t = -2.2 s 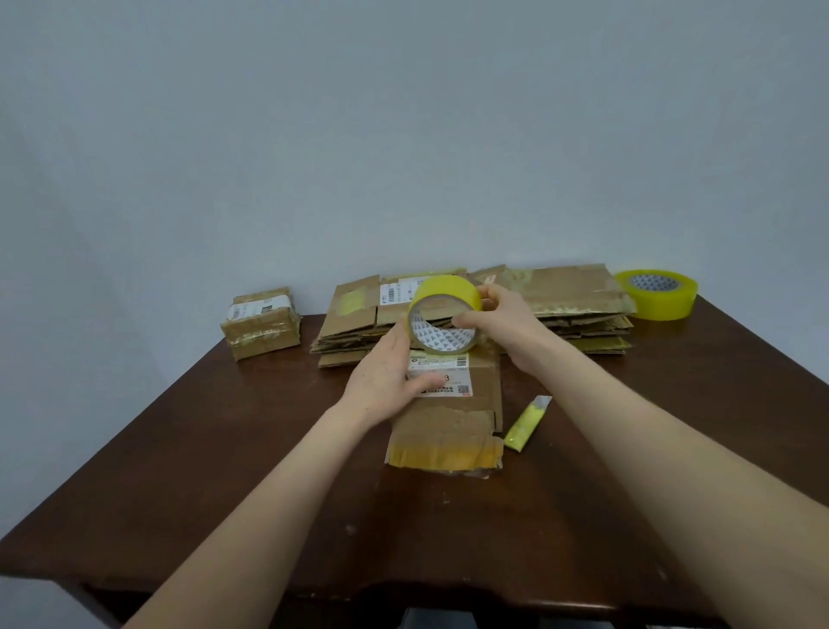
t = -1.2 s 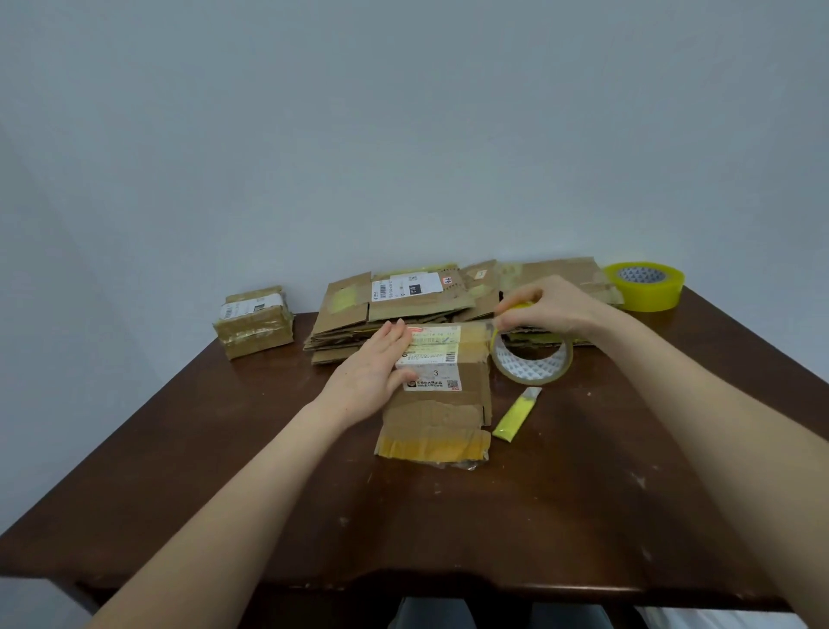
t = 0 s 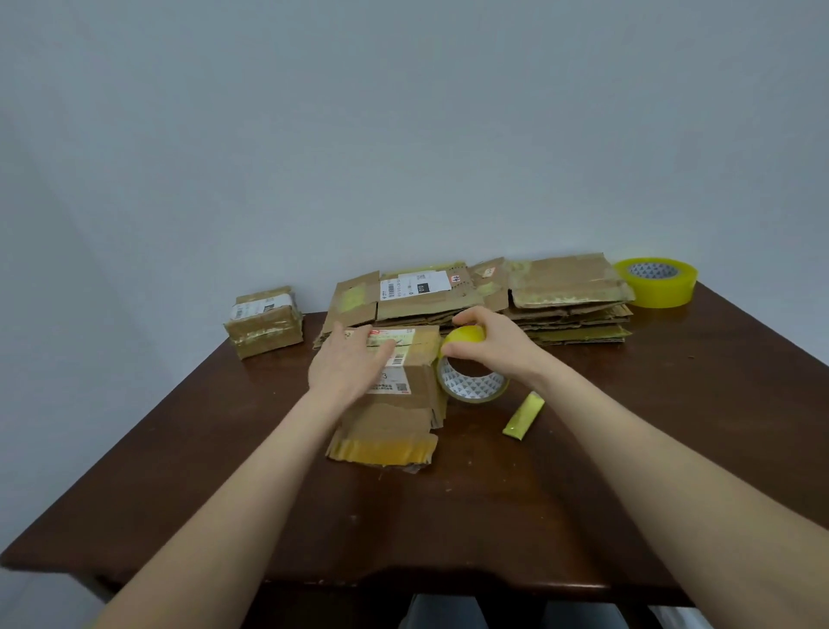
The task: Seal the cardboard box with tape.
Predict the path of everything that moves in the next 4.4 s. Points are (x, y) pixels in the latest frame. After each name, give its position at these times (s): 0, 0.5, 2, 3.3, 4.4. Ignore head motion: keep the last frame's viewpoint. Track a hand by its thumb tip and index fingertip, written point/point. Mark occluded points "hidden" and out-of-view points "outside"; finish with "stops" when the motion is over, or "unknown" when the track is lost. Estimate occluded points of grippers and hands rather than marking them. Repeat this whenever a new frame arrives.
small cardboard box with red-and-white label: (391, 384) (393, 380) (390, 378) (399, 376) (404, 360)
thin yellow tape roll: (473, 364) (482, 361) (479, 368) (515, 389) (516, 390)
yellow utility knife: (525, 415) (525, 415) (412, 309) (427, 317) (456, 361)
left hand: (389, 339)/(367, 326) (437, 348)/(440, 318) (418, 317)/(418, 339) (423, 323)/(416, 341) (450, 360)/(459, 334)
right hand: (442, 347)/(450, 319) (462, 345)/(466, 321) (465, 320)/(483, 314) (485, 341)/(483, 348) (496, 342)/(487, 350)

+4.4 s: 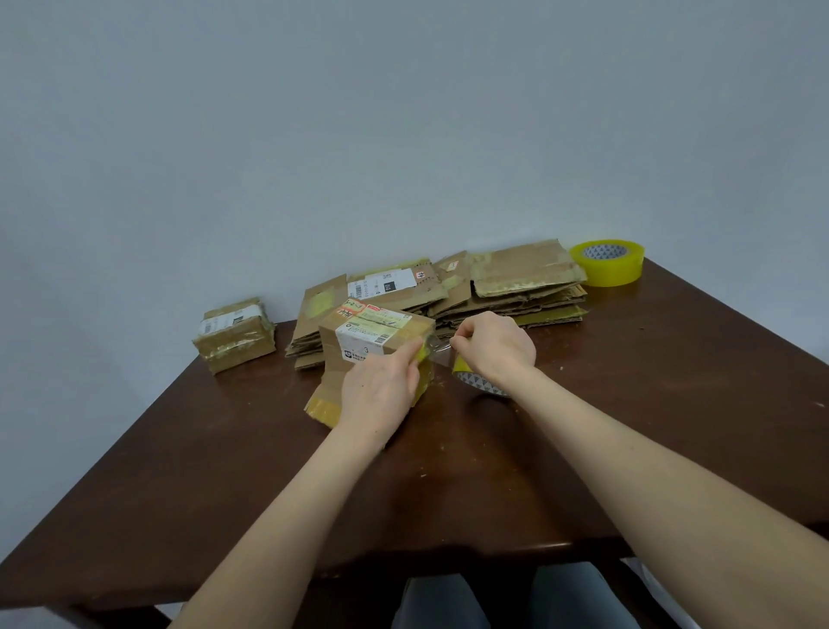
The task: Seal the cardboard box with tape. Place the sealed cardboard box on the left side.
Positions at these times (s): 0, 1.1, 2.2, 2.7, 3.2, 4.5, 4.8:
small cardboard box with red-and-white label: (373, 355) (373, 355) (373, 355) (358, 366) (367, 373) (206, 363) (194, 371)
thin yellow tape roll: (481, 374) (535, 330) (578, 336) (590, 360) stops
yellow utility knife: (422, 353) (484, 380) (475, 398) stops
left hand: (414, 351)/(421, 325) (480, 360)/(476, 351) (540, 290)/(521, 314) (337, 315)/(339, 317) (325, 333)/(328, 361) (181, 348)/(188, 340) (303, 305)/(293, 293)
right hand: (458, 331)/(451, 339) (529, 285)/(527, 295) (574, 327)/(569, 308) (348, 334)/(382, 310) (387, 331)/(398, 346) (237, 356)/(242, 340) (369, 287)/(379, 266)

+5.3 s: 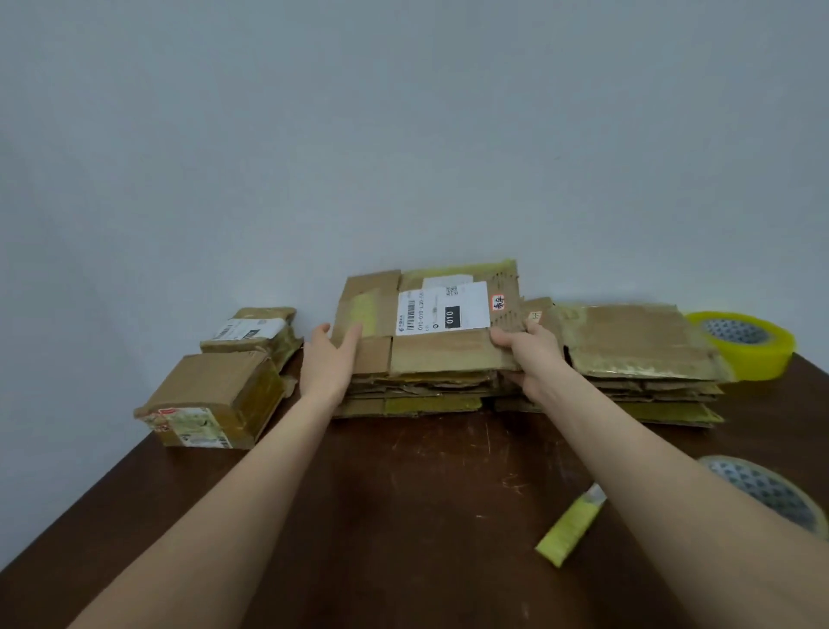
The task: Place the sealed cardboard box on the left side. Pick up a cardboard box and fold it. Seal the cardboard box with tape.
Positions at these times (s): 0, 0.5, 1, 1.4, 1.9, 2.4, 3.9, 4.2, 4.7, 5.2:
thin yellow tape roll: (764, 503) (764, 503) (764, 503) (764, 503) (764, 503) (764, 503) (764, 503) (725, 519) (531, 361) (457, 375)
cardboard box with white 010 label: (430, 318) (433, 387) (420, 493) (430, 480) (433, 486) (437, 487) (441, 483) (452, 488) (448, 486) (442, 488)
left hand: (358, 319)/(328, 320) (373, 392)/(310, 334) (369, 470)/(310, 374) (369, 437)/(354, 384) (357, 439)/(331, 469) (374, 409)/(392, 376) (451, 399)/(453, 370) (445, 398)/(444, 385) (419, 401)/(440, 386) (404, 344)/(401, 372)
right hand: (489, 336)/(503, 319) (489, 397)/(506, 362) (486, 467)/(540, 368) (499, 439)/(513, 361) (496, 454)/(499, 452) (485, 439)/(523, 343) (468, 487)/(491, 366) (684, 486)/(706, 449) (531, 305)/(533, 347) (402, 320)/(435, 343)

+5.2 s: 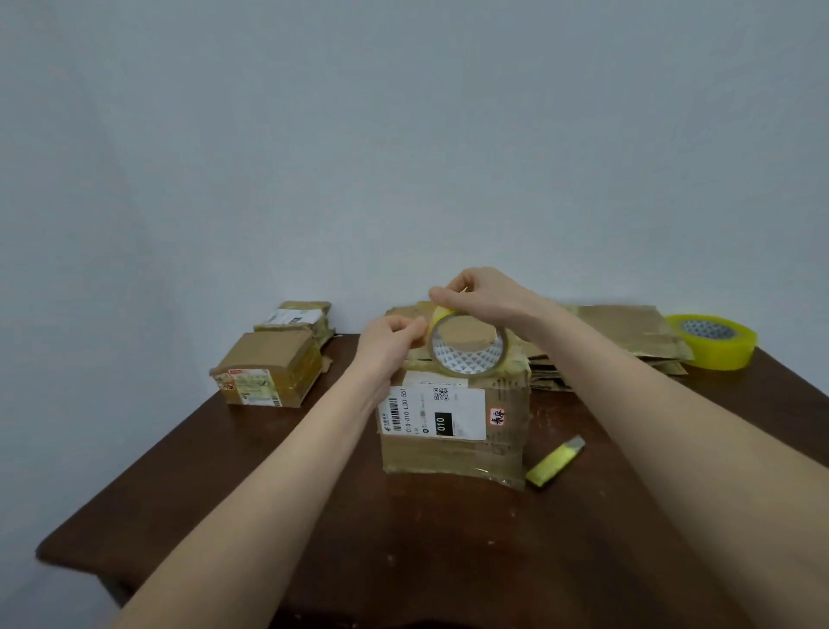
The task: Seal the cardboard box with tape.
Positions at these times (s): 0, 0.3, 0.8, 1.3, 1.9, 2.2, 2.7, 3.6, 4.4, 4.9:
thin yellow tape roll: (466, 338) (446, 333) (462, 335) (456, 336) (522, 342) (571, 350) (601, 410) (586, 408) (575, 407) (598, 420)
cardboard box with white 010 label: (453, 412) (453, 412) (453, 412) (454, 416) (465, 419) (469, 419) (471, 418) (461, 411) (446, 405) (443, 401)
left hand: (427, 315)/(425, 335) (397, 320)/(400, 338) (365, 348)/(364, 364) (383, 338)/(379, 322) (461, 394)/(437, 336) (466, 394)/(449, 339) (475, 392)/(445, 345) (442, 353)/(414, 346) (518, 390)/(529, 347) (497, 390)/(516, 351)
right hand: (428, 293)/(451, 313) (442, 318)/(450, 297) (431, 318)/(450, 298) (421, 316)/(439, 294) (484, 309)/(495, 293) (525, 315)/(530, 302) (555, 367)/(549, 355) (542, 382)/(547, 366) (545, 382)/(546, 360) (554, 386)/(553, 366)

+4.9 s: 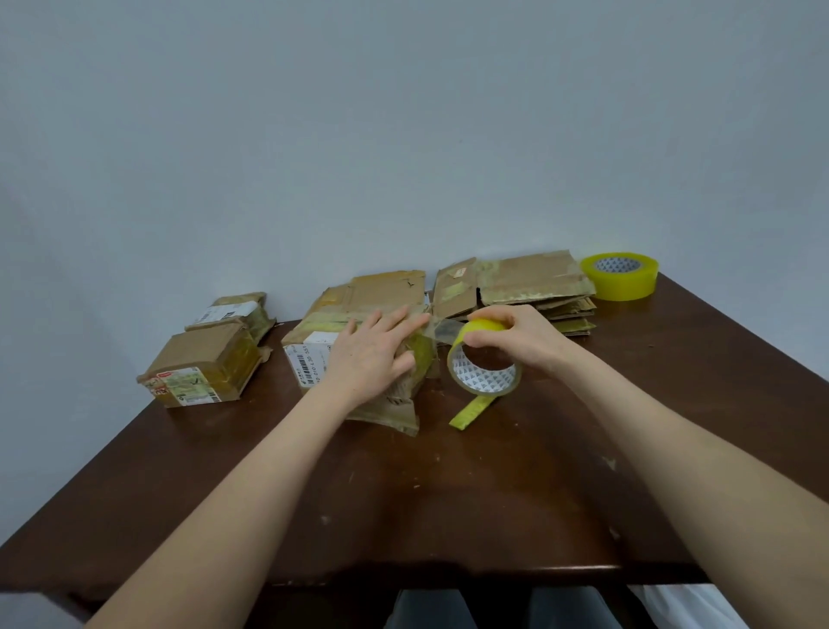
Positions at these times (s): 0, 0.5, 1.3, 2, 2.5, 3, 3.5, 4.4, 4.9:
thin yellow tape roll: (484, 358) (493, 361) (490, 361) (483, 375) (482, 375) (481, 374) (531, 360) (548, 352) (542, 339)
yellow utility knife: (474, 409) (474, 409) (424, 429) (416, 335) (427, 329) (449, 342) (471, 355) (479, 421) (479, 421)
left hand: (412, 348)/(427, 310) (415, 352)/(422, 320) (417, 434)/(412, 420) (418, 327)/(403, 337) (425, 325)/(411, 336) (430, 328)/(419, 320) (468, 361)/(449, 359) (544, 314)/(547, 316) (531, 302)/(528, 312)
right hand: (461, 336)/(463, 318) (458, 324)/(461, 325) (466, 318)/(466, 323) (465, 328)/(469, 333) (473, 326)/(471, 333) (468, 323)/(470, 333) (535, 313)/(529, 319) (555, 312)/(551, 313) (537, 319)/(556, 283)

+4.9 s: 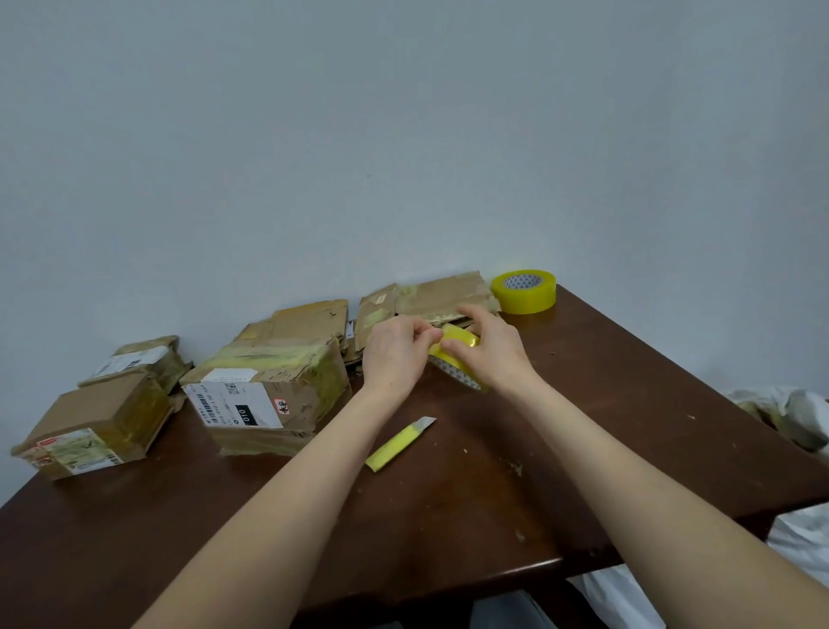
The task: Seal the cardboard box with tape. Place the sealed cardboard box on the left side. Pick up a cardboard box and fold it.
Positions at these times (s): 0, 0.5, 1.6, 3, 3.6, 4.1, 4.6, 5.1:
thin yellow tape roll: (457, 357) (505, 388) stops
cardboard box with white 010 label: (266, 394) (266, 394) (208, 390) (103, 347) stops
cardboard box with orange tape edges: (298, 323) (298, 323) (298, 323) (298, 323) (278, 331) (270, 374) (247, 425) (261, 427)
left hand: (435, 325)/(435, 334) (229, 308)/(239, 306) (126, 347)/(129, 367) (137, 349)/(138, 338) (241, 344)/(228, 353) (227, 351)/(169, 325) (198, 419)/(177, 355) (188, 375)/(164, 344)
right hand: (442, 340)/(458, 304) (368, 320)/(367, 308) (258, 317)/(298, 337) (204, 337)/(208, 317) (310, 323)/(316, 315) (300, 367)/(306, 317) (294, 414)/(312, 325) (293, 366)/(316, 325)

